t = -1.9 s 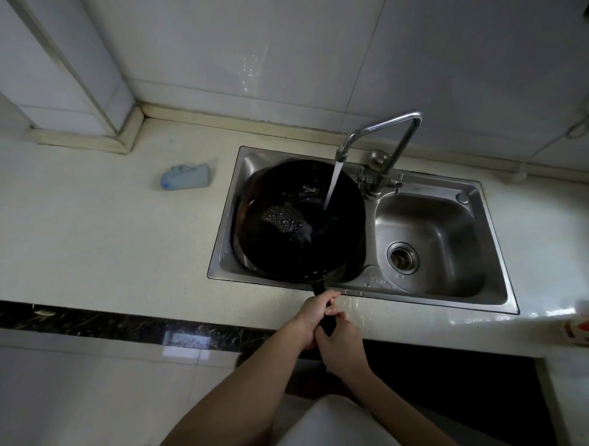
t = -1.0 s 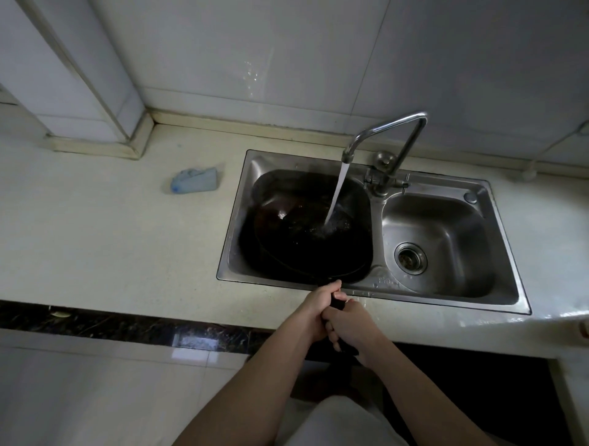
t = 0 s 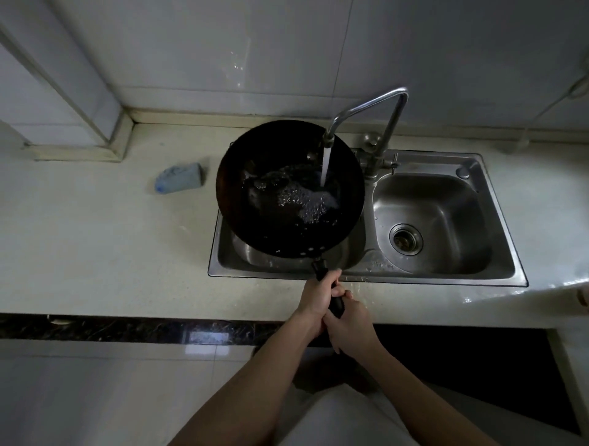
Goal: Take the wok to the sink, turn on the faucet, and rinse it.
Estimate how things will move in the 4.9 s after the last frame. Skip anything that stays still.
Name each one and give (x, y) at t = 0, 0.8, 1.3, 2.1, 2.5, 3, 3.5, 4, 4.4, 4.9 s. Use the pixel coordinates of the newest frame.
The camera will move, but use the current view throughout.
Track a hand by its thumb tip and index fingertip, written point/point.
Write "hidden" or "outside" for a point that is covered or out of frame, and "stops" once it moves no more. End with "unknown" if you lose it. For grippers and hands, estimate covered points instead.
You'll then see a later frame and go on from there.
black wok with long handle: (291, 191) (305, 223) (313, 218) (291, 177) (301, 205) (312, 213) (288, 193) (283, 172) (289, 203) (301, 216)
left hand: (343, 274)/(336, 288) (334, 257)/(337, 271) (359, 260)/(347, 274) (336, 259)/(336, 276) (329, 259)/(325, 269) (353, 266)/(339, 282) (346, 266)/(331, 278) (331, 251)/(333, 271) (323, 261)/(325, 268) (348, 260)/(333, 272)
right hand: (322, 308)/(325, 310) (324, 283)/(326, 284) (345, 289)/(345, 276) (322, 301)/(323, 305) (313, 285)/(314, 285) (334, 299)/(338, 291) (330, 310)/(331, 314) (320, 298)/(319, 294) (314, 299)/(314, 296) (334, 285)/(330, 268)

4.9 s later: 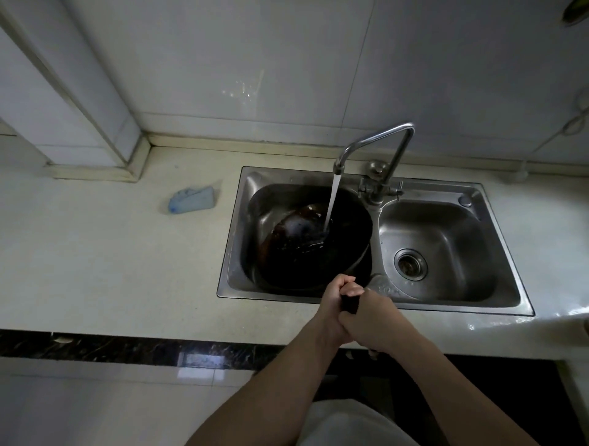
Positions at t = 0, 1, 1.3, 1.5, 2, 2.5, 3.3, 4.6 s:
black wok with long handle: (313, 241) (299, 190) (303, 220) (312, 236) (314, 225) (293, 203) (315, 251) (300, 185)
left hand: (358, 285)/(344, 297) (336, 277)/(333, 292) (334, 282)/(337, 289) (338, 278)/(335, 284) (362, 281)/(347, 291) (342, 277)/(338, 293) (343, 285)/(335, 296) (326, 275)/(322, 288)
right hand: (345, 310)/(340, 293) (325, 323)/(323, 327) (325, 311)/(332, 311) (329, 305)/(332, 307) (344, 317)/(342, 303) (331, 326)/(331, 321) (333, 316)/(331, 313) (314, 327)/(311, 319)

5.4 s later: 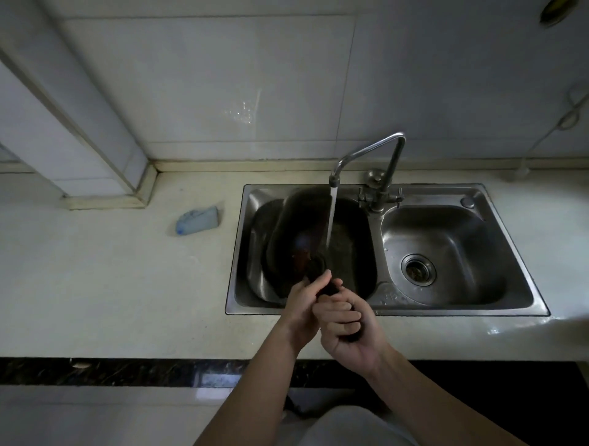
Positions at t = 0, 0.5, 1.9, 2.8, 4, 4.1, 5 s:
black wok with long handle: (302, 239) (304, 247) (331, 226) (336, 239) (301, 249) (305, 247) (311, 250)
left hand: (332, 275)/(337, 283) (340, 275)/(337, 287) (350, 282)/(334, 280) (343, 301)/(330, 297) (326, 321)/(314, 322) (326, 321)/(313, 321) (337, 295)/(339, 304)

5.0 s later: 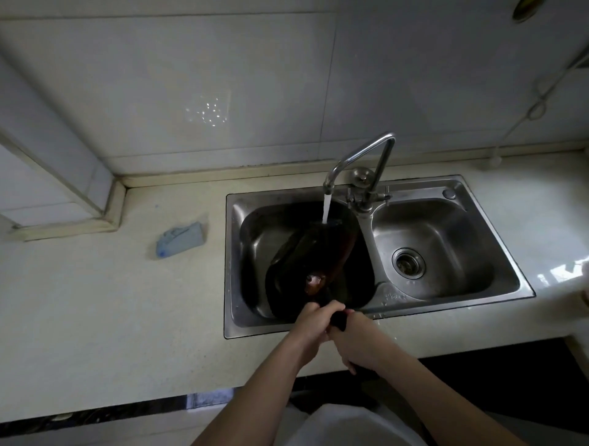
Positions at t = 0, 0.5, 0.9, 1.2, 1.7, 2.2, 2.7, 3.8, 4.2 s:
black wok with long handle: (311, 262) (291, 247) (300, 273) (311, 245) (294, 212) (289, 240) (293, 249) (304, 258) (313, 261)
left hand: (344, 307)/(346, 315) (333, 284)/(336, 291) (330, 300)/(338, 308) (358, 295)/(350, 315) (340, 299)/(340, 320) (327, 305)/(336, 326) (328, 303)/(329, 319) (334, 311)/(318, 322) (357, 274)/(349, 267)
right hand: (334, 328)/(335, 333) (319, 305)/(315, 311) (312, 328)/(314, 327) (338, 339)/(340, 337) (324, 349)/(324, 342) (318, 346)/(336, 345) (315, 336)/(334, 335) (317, 328)/(319, 341) (368, 274)/(371, 291)

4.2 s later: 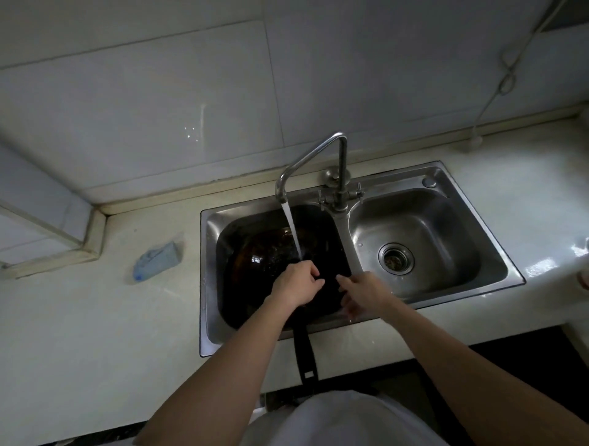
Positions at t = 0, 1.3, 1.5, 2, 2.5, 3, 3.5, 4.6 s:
left hand: (324, 279)/(318, 273) (335, 136)/(313, 155) (335, 136)/(312, 156) (334, 135)/(311, 153) (333, 136)/(310, 154) (332, 138)/(307, 152) (326, 179)/(312, 151) (300, 329)/(306, 342)
right hand: (337, 278)/(342, 295) (358, 192)/(356, 189) (360, 190)/(357, 190) (357, 188)/(358, 200) (356, 180)/(364, 198) (357, 182)/(359, 202) (311, 271)/(318, 279) (291, 368)/(287, 377)

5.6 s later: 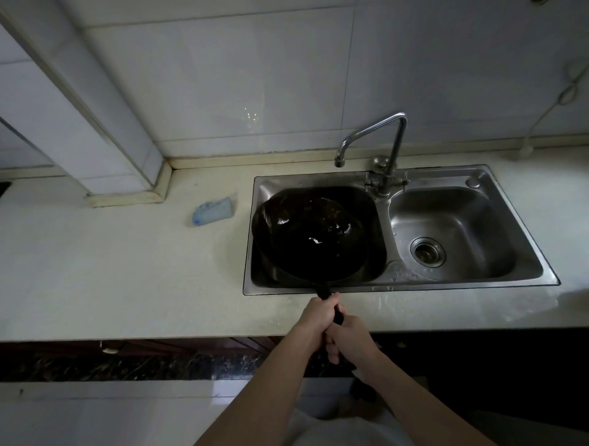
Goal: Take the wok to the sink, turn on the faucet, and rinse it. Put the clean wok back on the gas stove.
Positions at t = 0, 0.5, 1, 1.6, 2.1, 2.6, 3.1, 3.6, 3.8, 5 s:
black wok with long handle: (310, 235) (301, 209) (289, 203) (294, 204) (276, 208) (281, 194) (278, 191) (265, 184) (272, 182) (250, 180)
left hand: (339, 293)/(342, 312) (329, 280)/(336, 301) (320, 259)/(329, 278) (331, 261)/(330, 270) (336, 265)/(333, 271) (314, 266)/(320, 277) (301, 262)/(296, 269) (299, 261)/(304, 269) (291, 256)/(288, 272) (292, 266)/(290, 269)
right hand: (329, 332)/(325, 339) (320, 322)/(321, 323) (310, 284)/(332, 296) (313, 304)/(338, 302) (333, 313)/(332, 310) (311, 325)/(329, 320) (302, 326)/(324, 321) (296, 322)/(315, 316) (271, 328)/(301, 317) (281, 328)/(291, 321)

